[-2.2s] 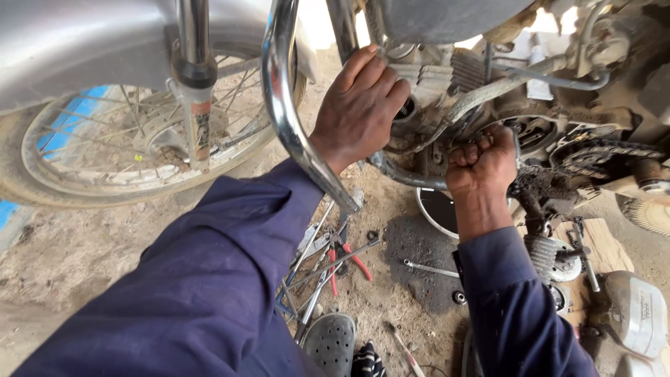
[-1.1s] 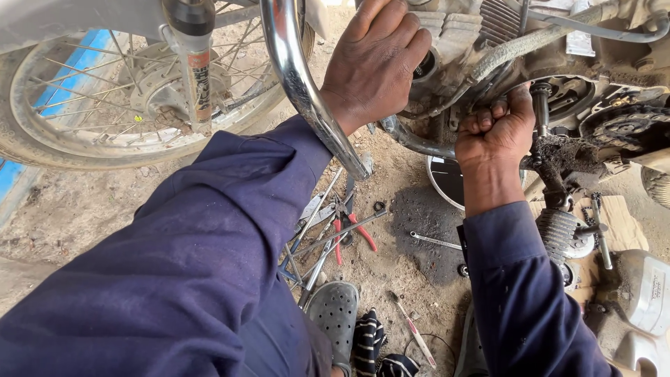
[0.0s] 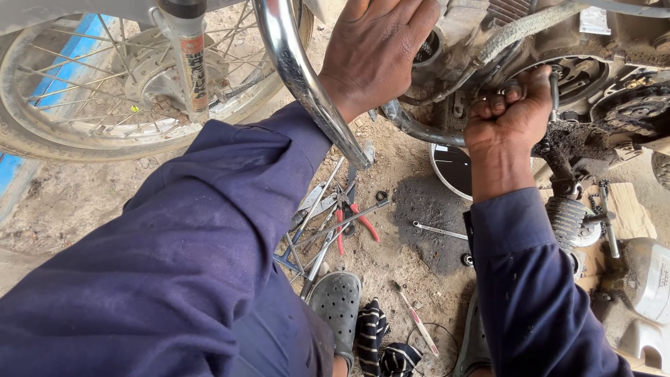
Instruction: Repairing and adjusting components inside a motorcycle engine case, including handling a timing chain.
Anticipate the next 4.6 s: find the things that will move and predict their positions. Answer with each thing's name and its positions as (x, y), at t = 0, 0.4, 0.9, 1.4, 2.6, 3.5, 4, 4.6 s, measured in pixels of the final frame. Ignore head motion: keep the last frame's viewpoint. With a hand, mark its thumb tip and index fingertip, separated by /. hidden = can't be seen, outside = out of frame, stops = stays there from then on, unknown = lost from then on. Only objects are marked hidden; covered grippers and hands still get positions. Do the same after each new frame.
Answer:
metal timing chain: (507, 88) (507, 87) (507, 89) (521, 90) (543, 82) (533, 101) (533, 117) (537, 112)
left hand: (394, 21)/outside (399, 26)/(420, 21) (402, 25)/(416, 21) (404, 33)/(409, 28) (422, 47)/(403, 58) (420, 49)/(413, 55) stops
right hand: (541, 67)/(527, 78) (542, 65)/(524, 78) (547, 68)/(531, 74) (560, 67)/(544, 72) (578, 75)/(577, 89) (546, 109)/(539, 133) (552, 138)/(544, 151) (568, 135)/(556, 136)

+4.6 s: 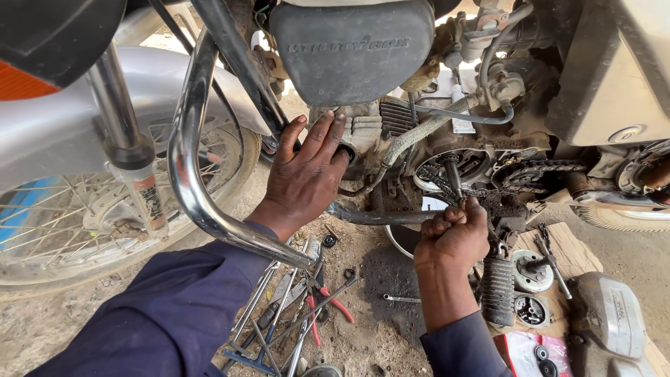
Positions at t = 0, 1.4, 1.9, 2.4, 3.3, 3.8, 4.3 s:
metal timing chain: (445, 188) (441, 167) stops
left hand: (336, 159)/(334, 162) (334, 158)/(326, 146) (340, 157)/(326, 149) (337, 154)/(324, 154) (331, 151)/(323, 146) (328, 148)/(325, 134) (327, 152)/(331, 126)
right hand: (473, 203)/(463, 206) (411, 198)/(439, 173) (412, 204)/(439, 176) (435, 199)/(458, 172) (443, 185)/(462, 168) (436, 184)/(456, 168) (343, 204)/(347, 169)

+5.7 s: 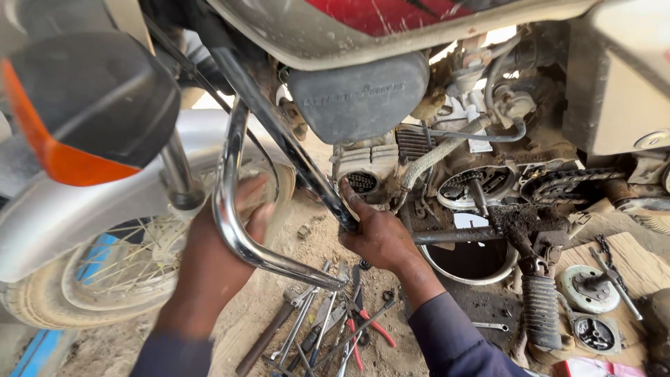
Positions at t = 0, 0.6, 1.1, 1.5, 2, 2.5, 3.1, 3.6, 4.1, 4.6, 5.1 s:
left hand: (265, 219)/(261, 201) (392, 205)/(375, 192) (386, 213)/(356, 180) (387, 210)/(357, 178) (390, 224)/(350, 185) (378, 228)/(346, 188) (374, 238)/(344, 186) (371, 236)/(344, 187) (368, 230)/(344, 183) (370, 232)/(342, 184) (377, 227)/(343, 183)
right hand: (343, 241)/(346, 178) (355, 251)/(352, 224) (337, 255)/(347, 227) (344, 252)/(360, 221) (360, 271)/(362, 240) (380, 236)/(379, 211) (365, 256)/(366, 188) (364, 251)/(359, 190) (367, 247)/(359, 200) (366, 242)/(356, 205) (368, 241)/(361, 192)

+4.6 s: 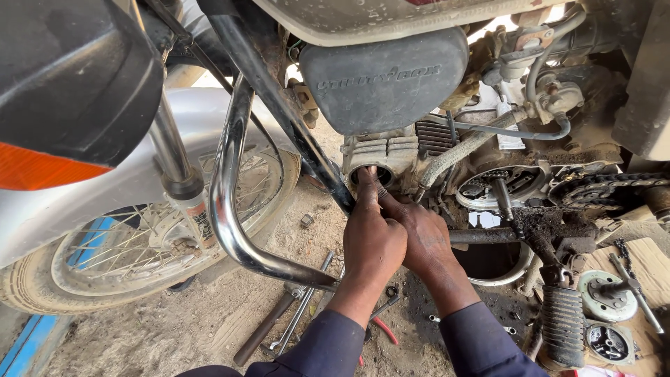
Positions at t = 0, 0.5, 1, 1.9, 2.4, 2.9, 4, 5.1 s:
metal timing chain: (489, 176) (489, 174) (491, 174) (489, 175) (489, 172) (507, 167) stops
left hand: (386, 219)/(358, 167) (393, 215)/(360, 166) (388, 216)/(356, 171) (393, 220)/(365, 173) (392, 218)/(362, 173) (393, 200)/(380, 185) (435, 326)/(431, 315) outside/(420, 360)
right hand: (380, 229)/(371, 189) (382, 228)/(377, 177) (382, 223)/(374, 165) (381, 220)/(377, 165) (387, 218)/(378, 165) (401, 225)/(403, 191) (527, 346)/(527, 330) outside/(456, 372)

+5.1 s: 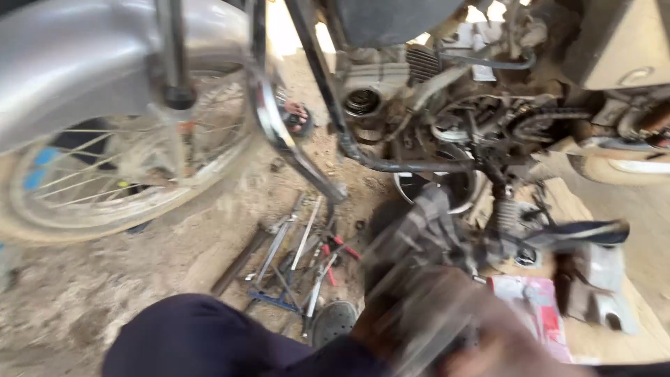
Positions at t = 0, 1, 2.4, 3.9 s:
black and white striped rag: (424, 267) (508, 279) (613, 208) (525, 252)
left hand: (415, 283)/(396, 266) (436, 222)/(470, 215) (416, 269)/(466, 284) (501, 303)/(518, 250)
right hand: (516, 255)/(443, 237) (488, 249)/(469, 269) (585, 195)/(571, 199) (482, 254)/(474, 237)

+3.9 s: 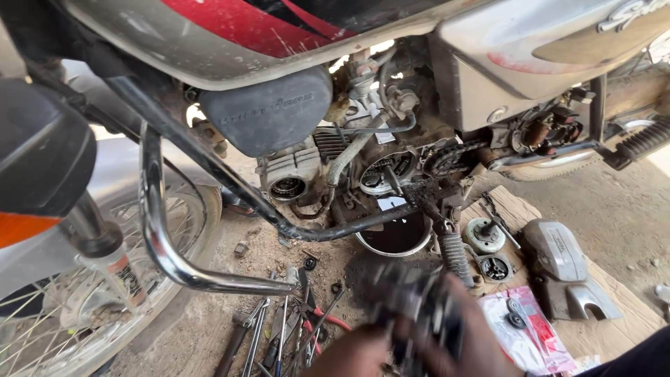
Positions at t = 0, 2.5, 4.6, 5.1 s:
black and white striped rag: (417, 309) (406, 331) hidden hidden
black rubber roller wheel: (517, 319) (517, 319) (565, 182) (405, 293)
left hand: (414, 363)/(421, 301) (384, 290)/(405, 293) unknown
right hand: (412, 301)/(404, 285) (438, 349)/(426, 310) (596, 170)/(578, 172) (423, 350)/(386, 271)

